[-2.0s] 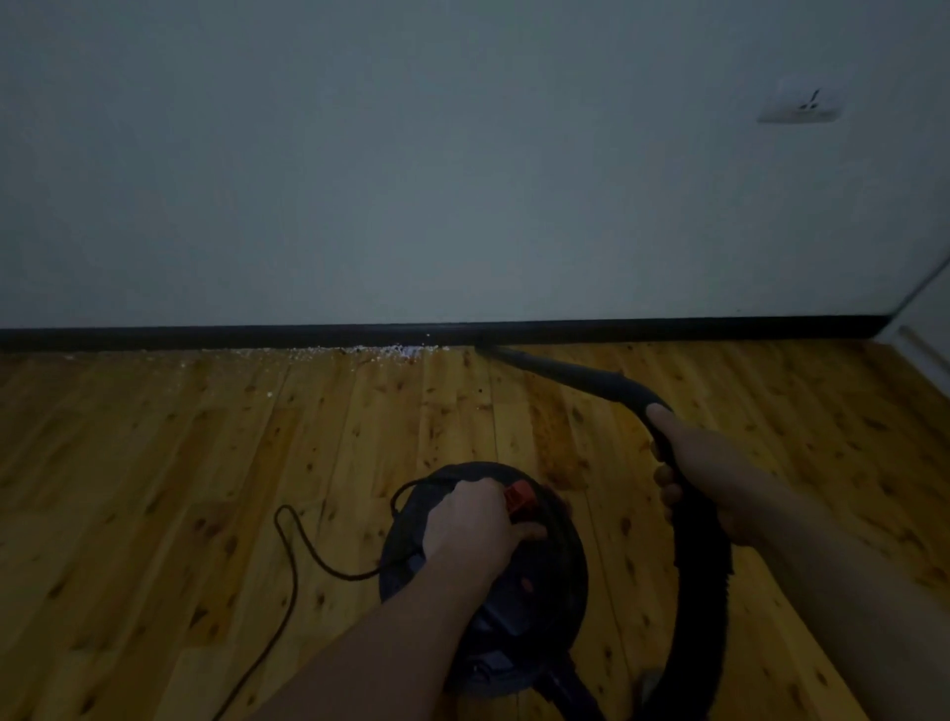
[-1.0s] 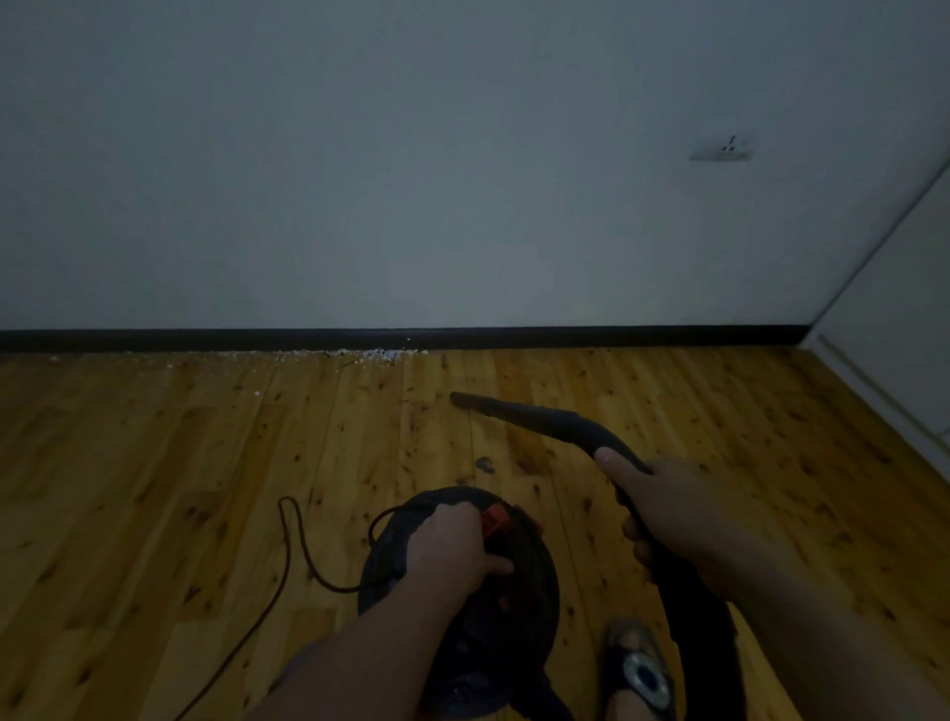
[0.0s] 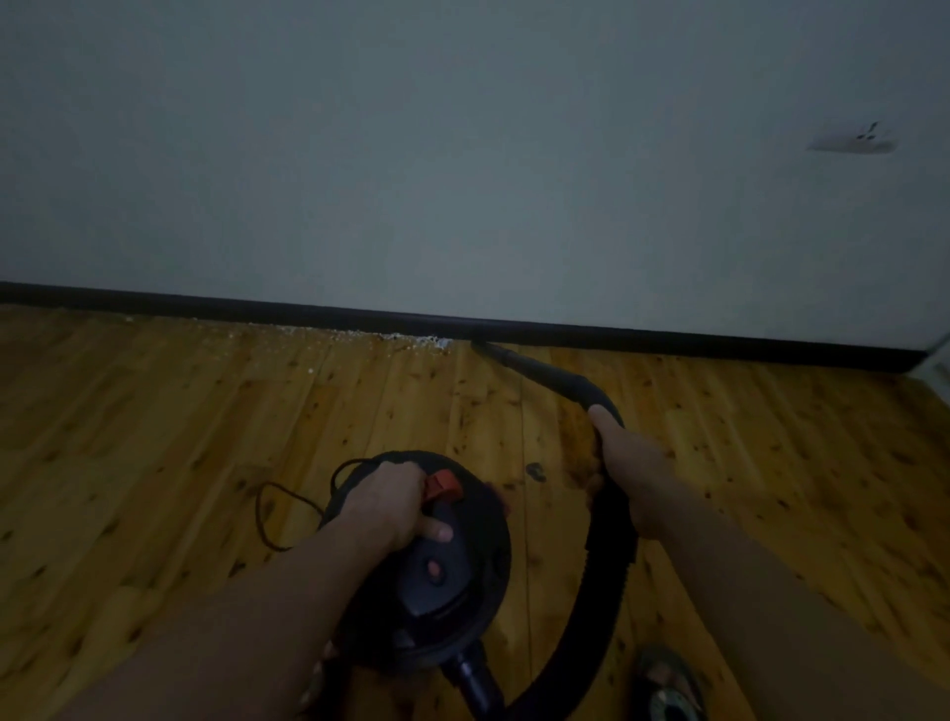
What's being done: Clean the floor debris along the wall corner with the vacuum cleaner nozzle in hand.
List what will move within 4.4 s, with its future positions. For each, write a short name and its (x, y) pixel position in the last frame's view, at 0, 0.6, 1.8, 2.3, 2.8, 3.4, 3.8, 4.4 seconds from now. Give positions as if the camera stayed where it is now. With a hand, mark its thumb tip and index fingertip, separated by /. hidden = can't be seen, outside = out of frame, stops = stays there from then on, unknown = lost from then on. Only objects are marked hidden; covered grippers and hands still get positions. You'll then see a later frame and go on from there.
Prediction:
black round vacuum cleaner with red switch: (419, 562) (394, 547) (318, 512) (300, 525) (293, 559) (311, 589) (337, 586) (454, 583)
black vacuum hose with crevice nozzle: (591, 397) (545, 389) (431, 360) (391, 363) (361, 394) (401, 410) (475, 415) (604, 442)
left hand: (452, 535)/(419, 507) (424, 518)/(387, 492) (351, 480)/(312, 460) (338, 488)/(295, 481) (334, 516)/(290, 505) (356, 547)/(306, 528) (383, 553)/(336, 524) (502, 567)/(467, 527)
right hand: (588, 411)/(583, 449) (546, 404)/(540, 443) (431, 372)/(427, 407) (388, 372)/(391, 413) (360, 405)/(367, 452) (399, 420)/(408, 469) (471, 430)/(480, 470) (598, 455)/(602, 511)

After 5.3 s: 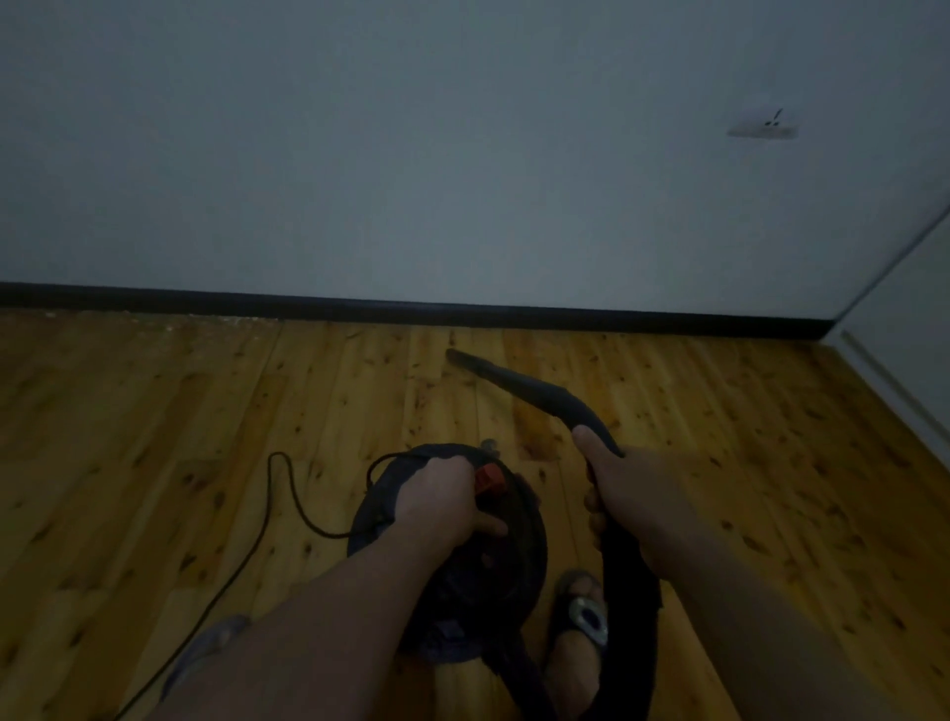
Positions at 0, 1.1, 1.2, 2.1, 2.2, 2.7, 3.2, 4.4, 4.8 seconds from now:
black round vacuum cleaner with red switch: (453, 553) (260, 506) (245, 495) (205, 474) (205, 473) (206, 475) (168, 511) (147, 541) (152, 553)
black vacuum hose with crevice nozzle: (574, 413) (335, 336) (319, 328) (266, 315) (273, 312) (280, 309) (212, 337) (124, 360) (80, 355)
left hand: (501, 527)/(468, 496) (304, 470)/(262, 455) (290, 462)/(248, 445) (254, 439)/(209, 428) (254, 440)/(207, 428) (254, 441)/(205, 426) (218, 468)/(167, 455) (203, 493)/(150, 474) (200, 504)/(156, 487)
right hand: (579, 432)/(578, 479) (335, 347)/(342, 388) (319, 340)/(325, 380) (264, 321)/(278, 361) (272, 320)/(284, 360) (278, 316)/(287, 358) (217, 347)/(229, 388) (124, 372)/(158, 417) (87, 367)/(122, 412)

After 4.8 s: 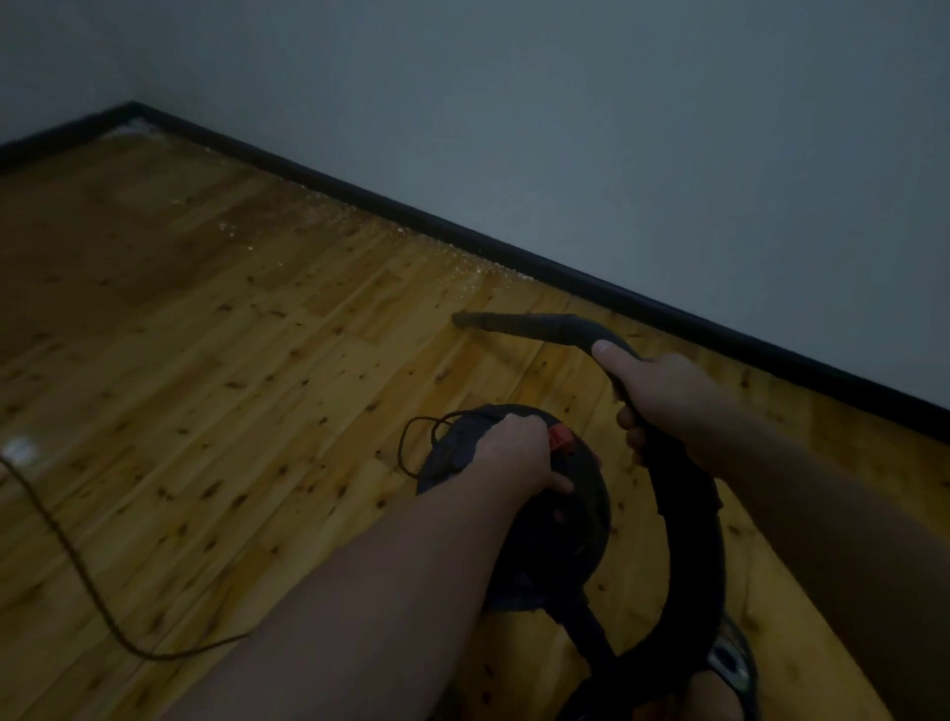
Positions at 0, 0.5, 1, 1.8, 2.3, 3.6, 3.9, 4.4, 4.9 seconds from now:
black round vacuum cleaner with red switch: (520, 505) (526, 570) (480, 661) outside (462, 673) (417, 420) (408, 389) (417, 373) (422, 388)
black vacuum hose with crevice nozzle: (591, 334) (563, 340) (593, 424) (628, 512) (567, 491) (588, 317) (597, 310) (569, 272) (577, 294)
left hand: (572, 486)/(531, 447) (565, 532)/(526, 499) (515, 598)/(462, 568) (524, 669)/(458, 652) (505, 649)/(469, 596) (446, 399)/(416, 375) (438, 372)/(414, 349) (449, 356)/(429, 336) (458, 371)/(436, 343)
right hand: (592, 347)/(604, 400) (568, 341)/(613, 411) (610, 441)/(705, 510) (655, 536)/(750, 609) (584, 517)/(616, 588) (594, 338)/(579, 374) (598, 323)/(581, 360) (568, 287)/(553, 322) (576, 312)/(561, 347)

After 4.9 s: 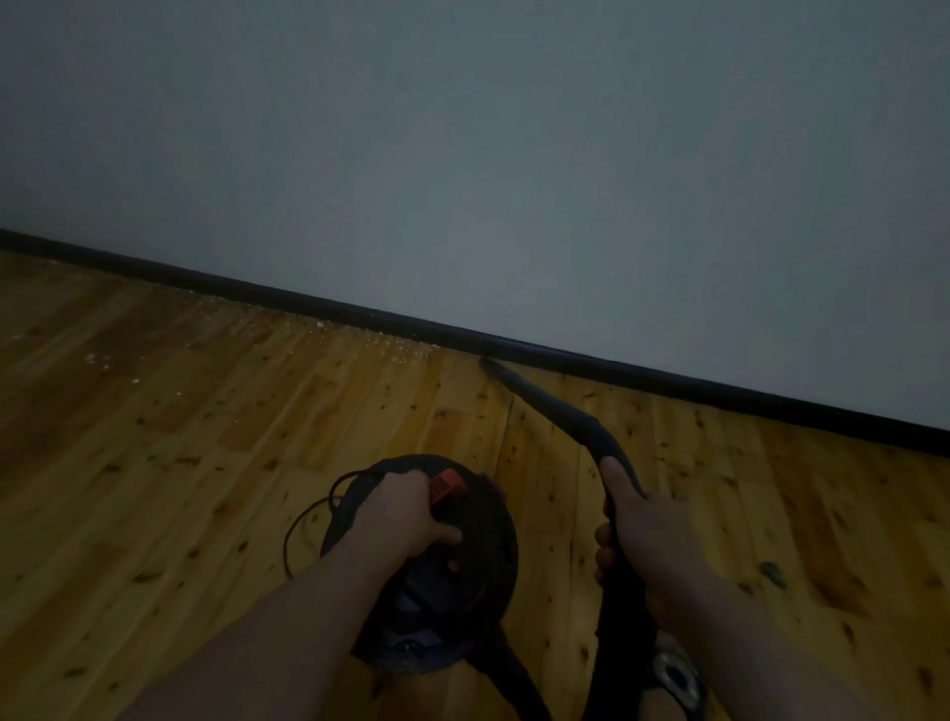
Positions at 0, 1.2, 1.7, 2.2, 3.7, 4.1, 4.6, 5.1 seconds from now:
black round vacuum cleaner with red switch: (423, 565) (369, 563) (342, 565) (344, 561) (351, 527) (352, 541) (367, 549) (383, 552)
black vacuum hose with crevice nozzle: (600, 442) (470, 421) (394, 426) (374, 422) (473, 387) (485, 413) (525, 438) (527, 434)
left hand: (461, 531)/(424, 500) (411, 531)/(369, 501) (382, 527)/(342, 505) (386, 524)/(348, 502) (386, 467)/(351, 474) (395, 501)/(352, 478) (412, 530)/(369, 484) (420, 524)/(379, 487)
right hand: (605, 463)/(600, 509) (477, 440)/(489, 482) (406, 443)/(423, 492) (388, 432)/(400, 482) (477, 401)/(479, 446) (490, 428)/(499, 474) (536, 458)/(546, 508) (537, 456)/(555, 502)

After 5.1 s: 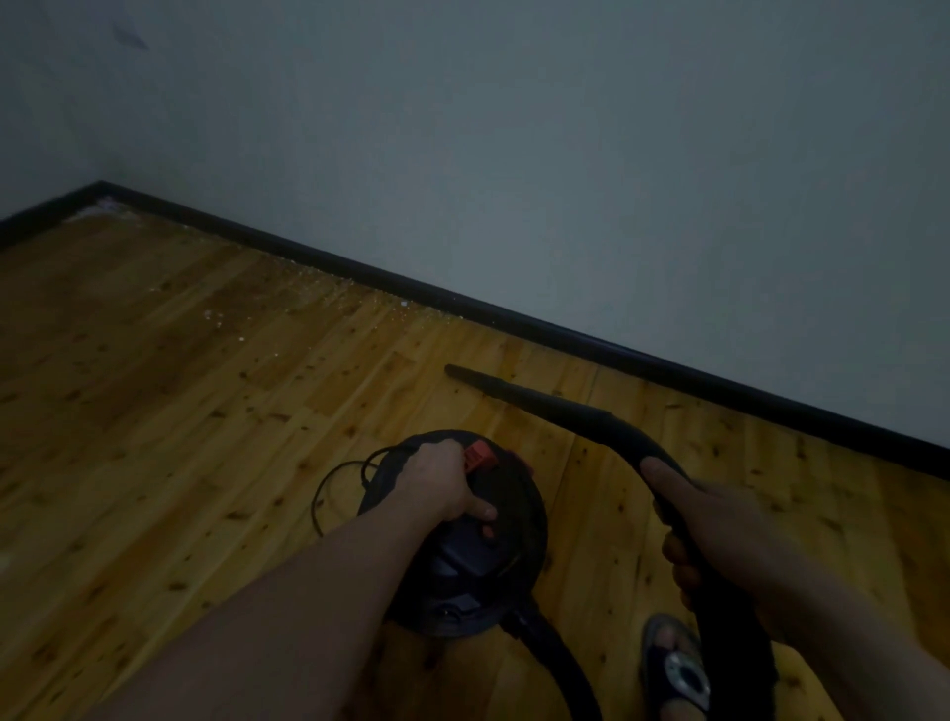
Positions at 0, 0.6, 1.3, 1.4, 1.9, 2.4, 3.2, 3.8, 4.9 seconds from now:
black round vacuum cleaner with red switch: (457, 535) (456, 530) (453, 495) (452, 488) (452, 477) (453, 476) (451, 457) (414, 442) (395, 421)
black vacuum hose with crevice nozzle: (631, 443) (587, 440) (575, 379) (583, 372) (606, 366) (596, 359) (548, 327) (504, 317) (471, 284)
left hand: (496, 514)/(458, 470) (492, 511)/(459, 464) (486, 478)/(454, 435) (487, 473)/(455, 432) (490, 463)/(461, 426) (494, 461)/(465, 420) (490, 444)/(462, 409) (450, 427)/(422, 395) (432, 409)/(405, 385)
right hand: (640, 468)/(656, 521) (595, 461)/(618, 510) (584, 395)/(591, 442) (593, 390)/(599, 434) (613, 382)/(615, 424) (602, 376)/(601, 421) (553, 340)/(558, 378) (508, 330)/(515, 364) (475, 295)/(481, 327)

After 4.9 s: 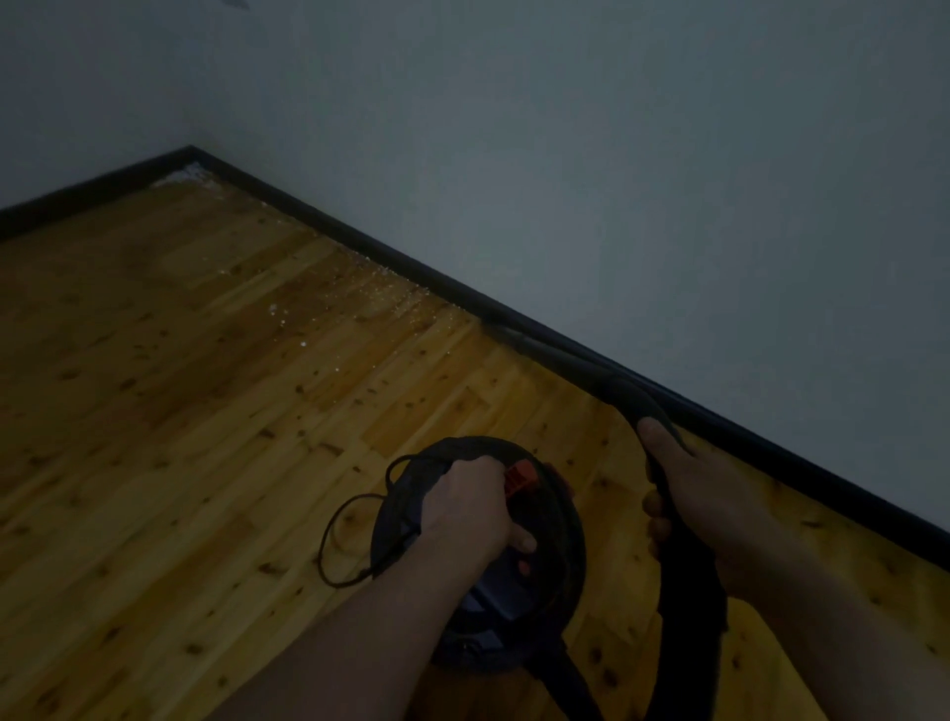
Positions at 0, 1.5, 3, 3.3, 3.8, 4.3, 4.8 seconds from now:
black round vacuum cleaner with red switch: (481, 555) (457, 566) (459, 628) (459, 623) (465, 585) (482, 565) (485, 570)
black vacuum hose with crevice nozzle: (635, 404) (560, 410) (513, 502) (556, 449) (637, 419) (738, 456) (699, 461)
left hand: (534, 548)/(498, 498) (494, 540)/(444, 498) (494, 590)/(436, 546) (493, 586)/(437, 545) (501, 559)/(451, 520) (530, 540)/(475, 502) (535, 542)/(490, 503)
right hand: (639, 421)/(645, 477) (573, 433)/(604, 480) (537, 516)/(606, 557) (572, 464)/(619, 513) (655, 437)/(691, 498) (750, 471)/(758, 536) (708, 473)/(716, 542)

